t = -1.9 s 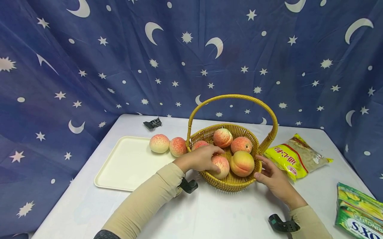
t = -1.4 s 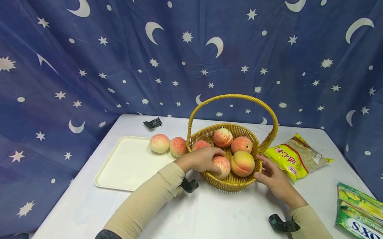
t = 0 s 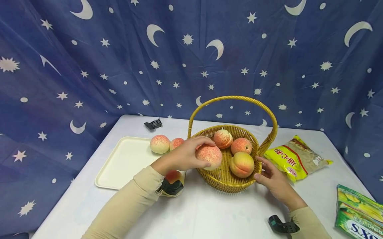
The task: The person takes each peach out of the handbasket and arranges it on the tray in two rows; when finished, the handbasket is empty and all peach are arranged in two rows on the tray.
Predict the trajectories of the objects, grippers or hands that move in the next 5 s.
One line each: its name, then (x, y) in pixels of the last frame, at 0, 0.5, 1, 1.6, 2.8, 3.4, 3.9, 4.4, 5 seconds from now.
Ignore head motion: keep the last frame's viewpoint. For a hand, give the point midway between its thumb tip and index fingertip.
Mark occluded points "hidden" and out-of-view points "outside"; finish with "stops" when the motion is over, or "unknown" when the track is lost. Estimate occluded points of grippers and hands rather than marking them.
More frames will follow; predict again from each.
pink speckled peach: (209, 157) (184, 156) (161, 155) (146, 159) (147, 177) stops
left hand: (213, 155) (187, 154) (162, 152) (146, 156) (149, 175) (148, 179) (151, 171) (167, 161) (198, 156)

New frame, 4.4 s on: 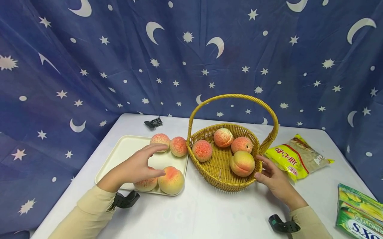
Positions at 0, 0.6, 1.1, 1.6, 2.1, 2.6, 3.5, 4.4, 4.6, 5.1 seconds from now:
yellow-orange peach: (242, 163) (242, 163) (242, 163) (242, 163) (242, 164) (238, 163) (235, 162) (235, 165) (235, 165) (235, 159)
left hand: (166, 160) (198, 155) (225, 155) (241, 161) (244, 163) (239, 162) (237, 161) (240, 161) (238, 162) (239, 158)

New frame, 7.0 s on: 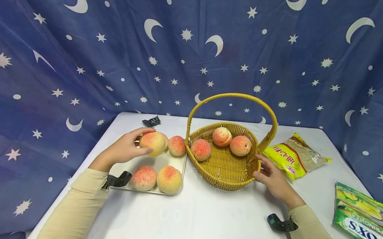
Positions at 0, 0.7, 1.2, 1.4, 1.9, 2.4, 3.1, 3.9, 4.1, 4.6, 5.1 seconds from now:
yellow-orange peach: (153, 144) (137, 139) (135, 139) (136, 140) stops
left hand: (154, 140) (138, 134) (135, 135) (136, 135) (138, 135) (139, 134) (154, 131) (188, 149) (199, 151) (211, 147) (213, 143)

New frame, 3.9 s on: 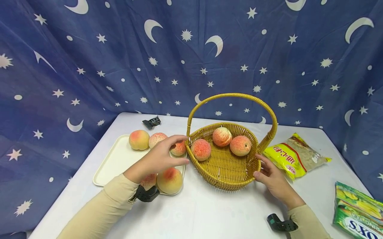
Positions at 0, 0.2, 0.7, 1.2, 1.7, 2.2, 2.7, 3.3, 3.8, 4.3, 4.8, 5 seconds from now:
reddish-pink peach: (201, 150) (201, 150) (201, 150) (203, 150) (206, 154) (208, 157) (208, 159) (210, 160) (211, 157) (210, 155) (195, 155) (183, 153)
left hand: (188, 149) (199, 151) (212, 147) (213, 143) (213, 146) (211, 150) (212, 152) (213, 157) (214, 154) (211, 152) (195, 152) (183, 150)

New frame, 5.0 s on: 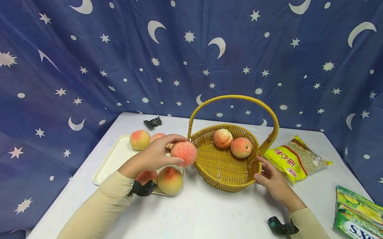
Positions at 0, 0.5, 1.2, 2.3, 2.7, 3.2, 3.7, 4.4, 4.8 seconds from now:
reddish-pink peach: (184, 154) (153, 152) (125, 160) (123, 173) stops
left hand: (185, 150) (153, 149) (124, 156) (122, 170) (121, 171) (123, 173) (125, 168) (159, 154) (187, 153)

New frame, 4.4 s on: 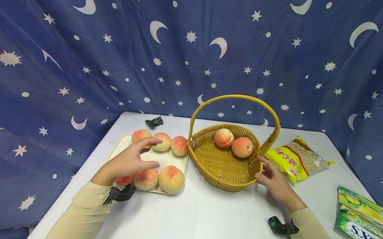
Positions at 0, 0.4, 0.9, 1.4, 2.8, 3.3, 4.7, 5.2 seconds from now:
pink peach with dark stem spot: (242, 147) (242, 147) (242, 147) (242, 147) (245, 148) (243, 153) (242, 164) (243, 166)
left hand: (161, 153) (189, 152) (216, 150) (235, 147) (248, 147) (244, 149) (243, 160) (244, 161)

